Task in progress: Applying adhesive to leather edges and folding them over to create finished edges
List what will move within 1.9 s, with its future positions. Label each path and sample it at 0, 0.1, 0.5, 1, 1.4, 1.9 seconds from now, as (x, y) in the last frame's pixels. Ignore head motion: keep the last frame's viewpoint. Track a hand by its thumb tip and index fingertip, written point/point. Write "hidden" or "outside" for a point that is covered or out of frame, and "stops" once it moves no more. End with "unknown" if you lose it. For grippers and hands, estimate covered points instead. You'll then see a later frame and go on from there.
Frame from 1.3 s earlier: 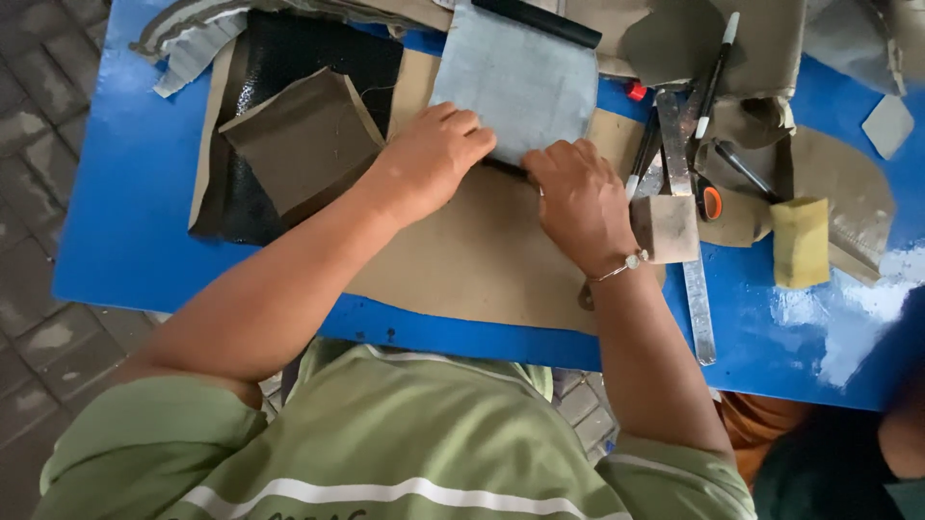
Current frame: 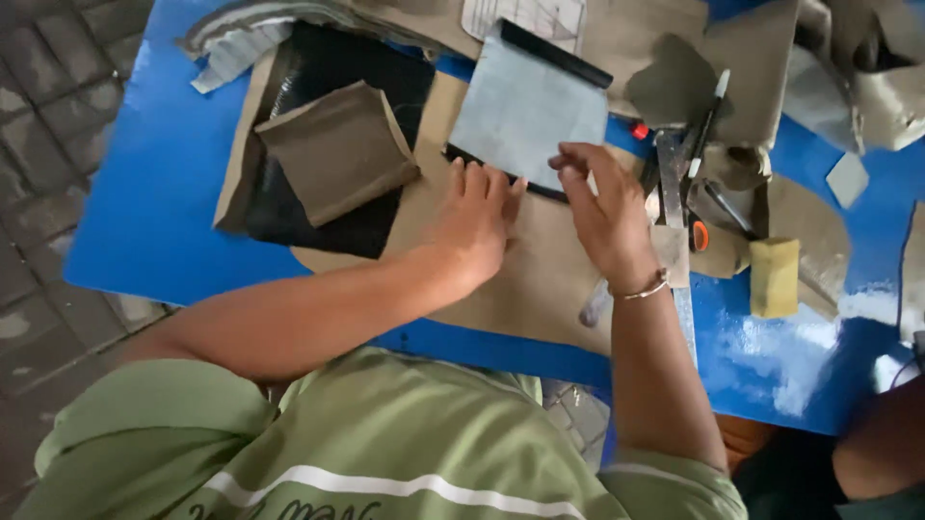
small pink patterned hand tool: hidden hidden (471, 124) (514, 165) (549, 179) hidden
left hand: (519, 238)/(524, 179) (521, 244)/(520, 183) (522, 248)/(516, 182) (508, 255)/(505, 188) (521, 256)/(518, 184) (515, 239)/(518, 184)
right hand: (569, 172)/(562, 144) (554, 153)/(541, 139) (483, 71)/(474, 107) (511, 119)/(512, 143) (550, 146)/(551, 160) (581, 171)/(594, 184)

